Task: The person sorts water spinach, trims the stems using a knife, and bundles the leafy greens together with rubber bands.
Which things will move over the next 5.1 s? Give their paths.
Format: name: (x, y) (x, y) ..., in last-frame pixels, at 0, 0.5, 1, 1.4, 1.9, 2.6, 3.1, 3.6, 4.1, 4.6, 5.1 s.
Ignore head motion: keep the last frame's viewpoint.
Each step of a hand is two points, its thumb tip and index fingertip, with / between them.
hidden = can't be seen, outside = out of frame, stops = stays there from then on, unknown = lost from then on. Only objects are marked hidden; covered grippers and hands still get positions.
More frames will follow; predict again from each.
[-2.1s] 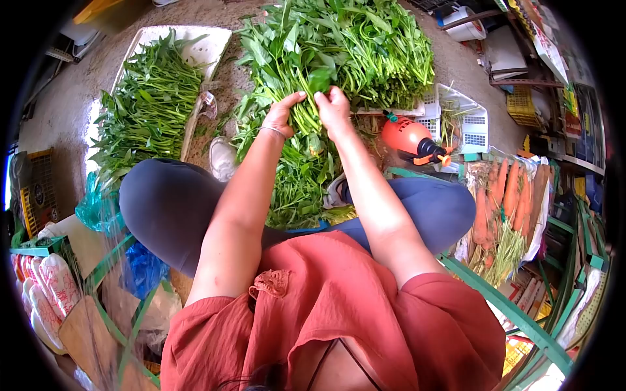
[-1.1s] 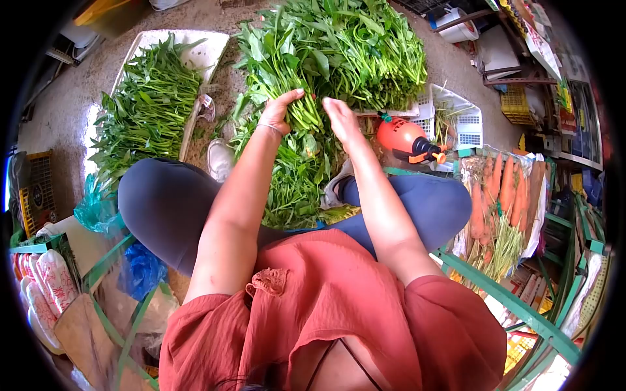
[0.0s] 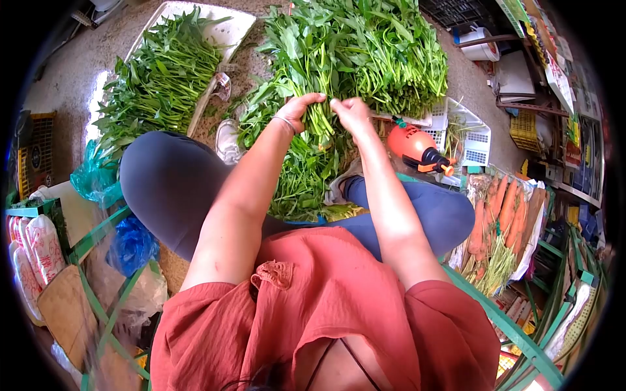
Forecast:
large bunch of water spinach: (309, 78) (304, 81) (314, 77) (305, 70) (304, 70) (304, 69) (283, 12) outside outside outside outside
long thick water spinach stalk: hidden hidden hidden hidden hidden hidden hidden hidden hidden (350, 34) outside
left hand: (323, 96)/(330, 98) (325, 98)/(328, 100) (324, 92)/(328, 93) (313, 82)/(323, 77) (315, 86)/(325, 84) (328, 88)/(334, 84) (305, 19)/(305, 24) outside outside outside outside
right hand: (333, 104)/(340, 107) (324, 57)/(328, 58) (338, 88)/(341, 90) (345, 101)/(340, 102) (324, 107)/(336, 127) (361, 94)/(343, 90) (349, 52)/(350, 50) (357, 47)/(352, 43) (364, 34)/(368, 27) (359, 36)/(362, 33) outside

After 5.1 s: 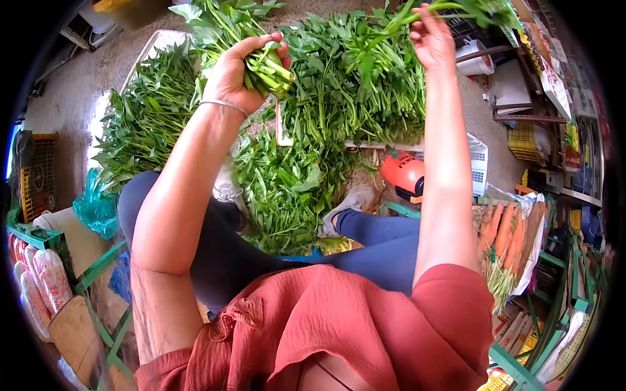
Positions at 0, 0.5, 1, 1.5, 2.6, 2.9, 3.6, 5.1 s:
large bunch of water spinach: (237, 39) (251, 47) (297, 72) (288, 55) (296, 87) (263, 129) (236, 135) (246, 124)
long thick water spinach stalk: (423, 14) (430, 93) (328, 86) (308, 88) (319, 122) (337, 121) (267, 168) (279, 162)
left hand: (265, 39)/(278, 40) (285, 54)/(294, 57) (320, 104)/(335, 101) (301, 96)/(309, 90) (319, 125)/(322, 110) (290, 153)/(301, 139) (264, 149)/(266, 151) (268, 137)/(273, 137)
right hand: (436, 14)/(435, 11) (447, 57)/(434, 48) (339, 34)/(327, 32) (310, 107)/(304, 106) (316, 152)/(315, 140) (340, 159)/(332, 146) (317, 149)/(315, 147) (322, 104)/(343, 104)

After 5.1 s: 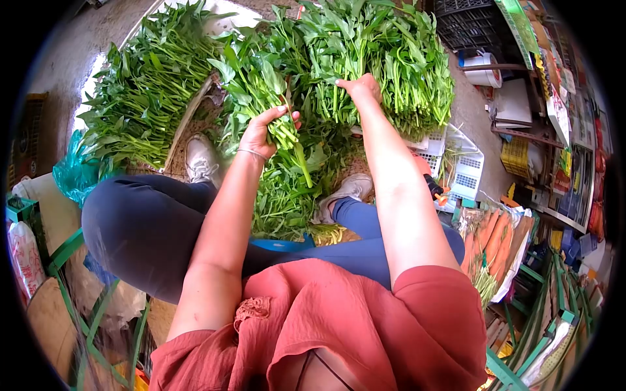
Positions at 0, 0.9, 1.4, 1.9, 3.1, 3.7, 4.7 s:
large bunch of water spinach: (260, 90) (265, 89) (280, 85) (293, 82) (276, 84) (271, 81) (277, 112)
long thick water spinach stalk: (291, 137) (304, 140) (319, 120) (325, 121) (302, 119) (292, 122) (295, 155)
handful of leafy water spinach: (354, 59) (398, 62) (325, 84) (323, 88) (306, 102) (300, 101) hidden
few water spinach stalks: hidden hidden hidden hidden (412, 87) (350, 70) (306, 121)
left hand: (283, 108)/(288, 108) (288, 106)/(296, 100) (302, 97)/(306, 93) (303, 94)/(310, 88) (275, 98)/(282, 86) (259, 96)/(268, 82) (268, 119)/(276, 109)
right hand: (339, 83)/(360, 88) (400, 110)/(389, 99) (345, 128)/(341, 118) (340, 134)/(339, 131) (403, 103)/(407, 107) (378, 96)/(382, 93) (303, 156)/(298, 144)

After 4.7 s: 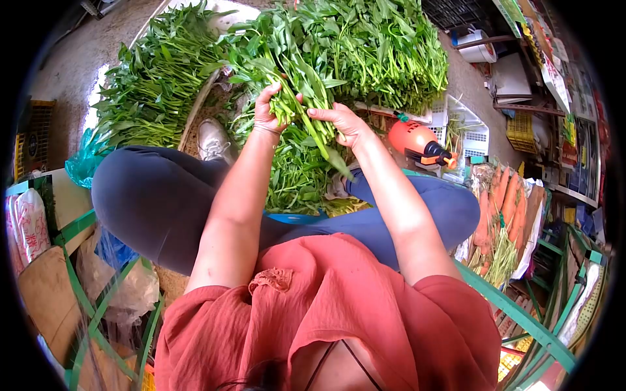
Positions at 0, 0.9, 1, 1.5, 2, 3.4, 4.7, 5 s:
large bunch of water spinach: (284, 78) (281, 91) (283, 91) (279, 91) (282, 88) (295, 65) (270, 90) (278, 82)
small teal-handled knife: (396, 115) (396, 115) (396, 115) (396, 115) (396, 115) (415, 113) (314, 130) (318, 136)
long thick water spinach stalk: (303, 115) (300, 131) (301, 131) (303, 133) (298, 134) (338, 104) (332, 111) (340, 106)
left hand: (276, 85)/(283, 77) (293, 113)/(296, 113) (294, 114)/(296, 113) (296, 110)/(302, 109) (291, 103)/(300, 103) (312, 68)/(327, 63) (309, 86)/(312, 84) (311, 80)/(317, 76)
right hand: (311, 113)/(306, 106) (295, 101)/(308, 106) (295, 104)/(306, 110) (304, 95)/(308, 104) (300, 95)/(310, 110) (412, 106)/(411, 108) (313, 135)/(316, 136) (310, 141)/(315, 142)

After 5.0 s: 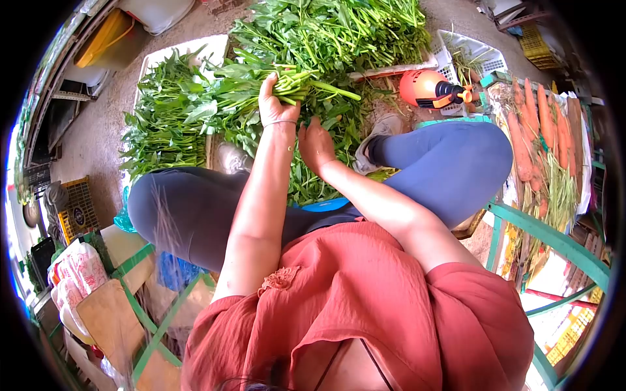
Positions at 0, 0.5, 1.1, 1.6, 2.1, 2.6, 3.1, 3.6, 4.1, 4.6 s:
large bunch of water spinach: (246, 90) (249, 82) (246, 80) (245, 80) (242, 81) (263, 81) (232, 58) (112, 79) (154, 112) (153, 111)
small teal-handled knife: (311, 119) (324, 114) (325, 106) (328, 107) (327, 105) (329, 145) stops
left hand: (273, 74)/(279, 68) (274, 77)/(282, 66) (262, 80)/(273, 63) (257, 82)/(267, 61) (248, 81)/(261, 63) (292, 88)/(299, 84) (275, 61)/(281, 62) (98, 99)/(113, 92) (162, 126)/(168, 126) (168, 123)/(173, 124)
right hand: (303, 127)/(310, 126) (316, 121)/(322, 125) (316, 114)/(324, 116) (324, 114)/(330, 118) (325, 120)/(327, 125) (301, 83)/(319, 69) (267, 87)/(266, 70) (127, 103)/(121, 90) (189, 123)/(186, 98) (180, 119)/(189, 93)

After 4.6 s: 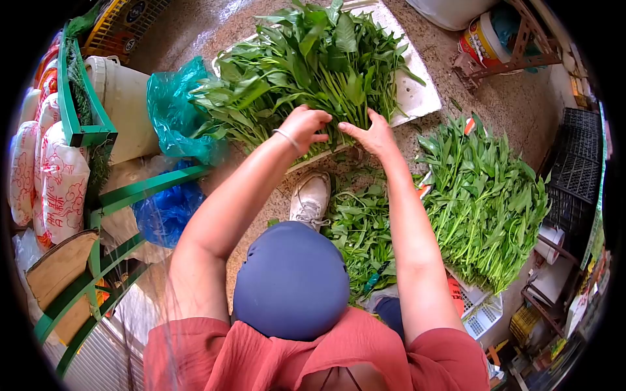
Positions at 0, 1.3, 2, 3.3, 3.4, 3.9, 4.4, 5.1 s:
large bunch of water spinach: (331, 70) (370, 99) stops
small sprig of water spinach: hidden hidden (468, 229) (461, 242) (455, 237) (451, 234) (441, 221) (421, 188)
left hand: (329, 114)/(327, 115) (316, 94)/(302, 60) (446, 296)/(444, 286) (448, 255)/(445, 257) (449, 253)/(446, 253) (444, 249)/(441, 248) (437, 241)/(432, 239) (420, 219)/(414, 214)
right hand: (340, 129)/(371, 109) (403, 247)/(403, 245) (455, 238)/(463, 240) (420, 281)/(419, 275) (413, 277)/(410, 274) (419, 265)/(406, 261) (396, 266)/(394, 267) (418, 231)/(417, 233)

